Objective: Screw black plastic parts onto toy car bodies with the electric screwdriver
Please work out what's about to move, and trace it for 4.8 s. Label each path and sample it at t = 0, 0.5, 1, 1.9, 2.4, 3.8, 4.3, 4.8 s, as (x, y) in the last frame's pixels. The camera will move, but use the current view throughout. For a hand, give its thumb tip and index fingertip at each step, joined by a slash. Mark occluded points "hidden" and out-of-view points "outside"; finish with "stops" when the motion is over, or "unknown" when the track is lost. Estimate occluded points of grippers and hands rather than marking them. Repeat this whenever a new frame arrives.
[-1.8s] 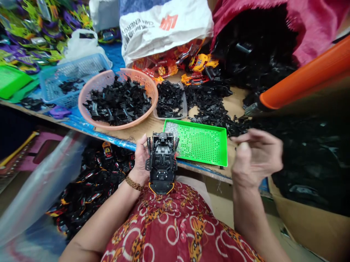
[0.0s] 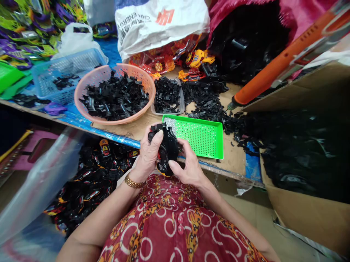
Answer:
yellow and red toy car: (166, 148) (179, 159) (176, 162) (136, 162) (140, 163) (129, 151) (140, 166) (136, 168)
left hand: (162, 129)/(162, 126) (177, 146)/(170, 125) (170, 145)/(170, 142) (128, 139)/(132, 136) (135, 142)/(138, 138) (156, 161)/(154, 174) (155, 164)/(155, 159) (140, 137)/(145, 139)
right hand: (167, 161)/(173, 141) (191, 151)/(170, 153) unknown

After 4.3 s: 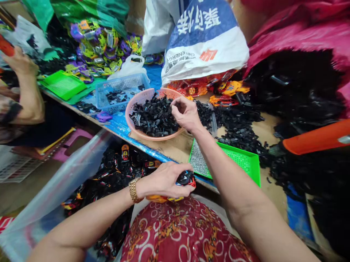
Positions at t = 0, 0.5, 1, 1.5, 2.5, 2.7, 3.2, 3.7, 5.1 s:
yellow and red toy car: (174, 186) (173, 188) (199, 183) (196, 198) (205, 208) (204, 209) (205, 210) (211, 213) (209, 216)
black plastic spoiler: hidden (183, 140) (207, 171) (209, 172) (220, 181) (221, 183) (223, 186) (226, 188) (220, 190)
left hand: (190, 188)/(189, 182) (181, 158)/(180, 159) (201, 176)/(205, 174) (207, 173)/(202, 176) (210, 186)/(206, 176) (209, 186)/(206, 177) (214, 187)/(207, 177) (222, 193)/(214, 190) (215, 194)/(208, 194)
right hand: (170, 111)/(170, 112) (190, 139)/(188, 138) (219, 173)/(214, 173) (215, 176)/(209, 175) (222, 183)/(226, 189) (223, 185)/(228, 191) (225, 189)/(234, 195) (226, 191)/(233, 196) (220, 198)/(218, 187)

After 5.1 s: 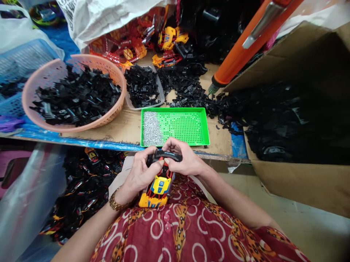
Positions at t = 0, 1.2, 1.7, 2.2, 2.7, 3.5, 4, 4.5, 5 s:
yellow and red toy car: (158, 183) (153, 182) (153, 185) (151, 181) (152, 184) (148, 174) (146, 176) (155, 171) (155, 169)
orange electric screwdriver: (252, 41) (252, 41) (252, 41) (252, 41) (252, 41) outside (270, 28) (229, 69) (214, 74)
black plastic spoiler: (167, 155) (161, 155) (161, 157) (157, 153) (158, 155) (149, 149) (146, 148) (156, 144) (155, 144)
left hand: (162, 161)/(158, 164) (162, 162)/(152, 162) (163, 164)/(150, 165) (158, 157)/(150, 159) (163, 159)/(150, 161) (154, 152)/(145, 154) (150, 150)/(143, 152) (160, 147)/(155, 151) (160, 146)/(156, 151)
right hand: (167, 163)/(166, 153) (165, 164)/(166, 159) (165, 167)/(170, 160) (165, 163)/(163, 157) (166, 164)/(166, 158) (245, 49)/(257, 31) (205, 77)/(215, 66) (184, 95)/(192, 87) (178, 97)/(185, 90)

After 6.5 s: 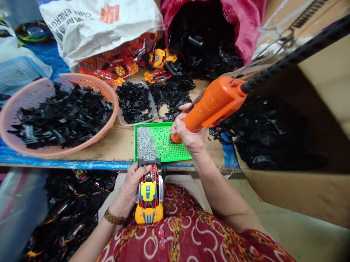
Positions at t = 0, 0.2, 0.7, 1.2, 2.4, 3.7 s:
yellow and red toy car: (149, 192) (149, 192) (156, 196) (157, 201) (158, 202) (157, 196)
orange electric screwdriver: (209, 108) (226, 104) (259, 131) (253, 149) (249, 169) (312, 109)
black plastic spoiler: (149, 162) (149, 161) (158, 164) (159, 166) (159, 170) (175, 170)
left hand: (154, 166)/(150, 168) (154, 166)/(149, 168) (158, 169)/(155, 171) (160, 172)/(154, 178) (161, 174)/(155, 180) (174, 155)/(175, 149)
right hand: (173, 119)/(181, 110) (183, 118)/(192, 107) (244, 133)/(241, 110) (221, 157)/(238, 128) (200, 172)/(205, 153) (249, 119)/(252, 99)

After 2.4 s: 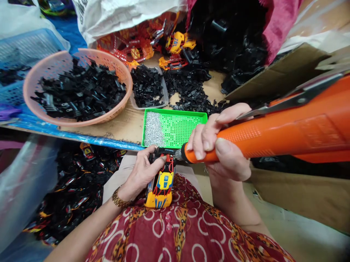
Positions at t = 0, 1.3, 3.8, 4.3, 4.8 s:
yellow and red toy car: (162, 180) (162, 175) (123, 196) (125, 186) (127, 174)
orange electric screwdriver: (279, 131) outside (242, 142) (243, 140) (246, 133)
black plastic spoiler: (166, 152) (181, 155) hidden hidden (156, 164)
left hand: (168, 156)/(161, 161) (183, 140)/(184, 136) (160, 182)/(160, 189) unknown
right hand: (220, 139)/(225, 127) (282, 90)/(287, 74) unknown

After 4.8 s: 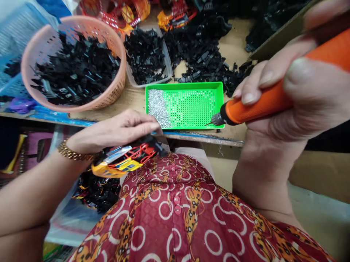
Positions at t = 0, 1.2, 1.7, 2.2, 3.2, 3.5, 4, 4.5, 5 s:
yellow and red toy car: (127, 156) (159, 156) (163, 154) (161, 152) (160, 153) (159, 155) (158, 153) (157, 153) (155, 140)
orange electric screwdriver: (290, 86) hidden hidden (275, 14) (247, 43) (248, 42) hidden (291, 4) (252, 12)
black plastic spoiler: (159, 146) (162, 128) (165, 129) (164, 128) (162, 128) (161, 129) (158, 121) (156, 123) (148, 108)
left hand: (161, 127)/(159, 132) (159, 132)/(157, 127) (159, 136)/(165, 130) (158, 133)/(161, 130) (157, 133)/(160, 132) (155, 138)/(160, 133) (154, 134)/(161, 132) (151, 135)/(162, 134) (147, 119)/(162, 124)
right hand: (288, 63)/(300, 85) (241, 69)/(265, 30) (232, 48)/(246, 32) (196, 65)/(206, 58) (186, 74)/(200, 62) (189, 72)/(203, 57) (211, 45)/(229, 26) (208, 48)/(224, 31) (195, 44)/(210, 30)

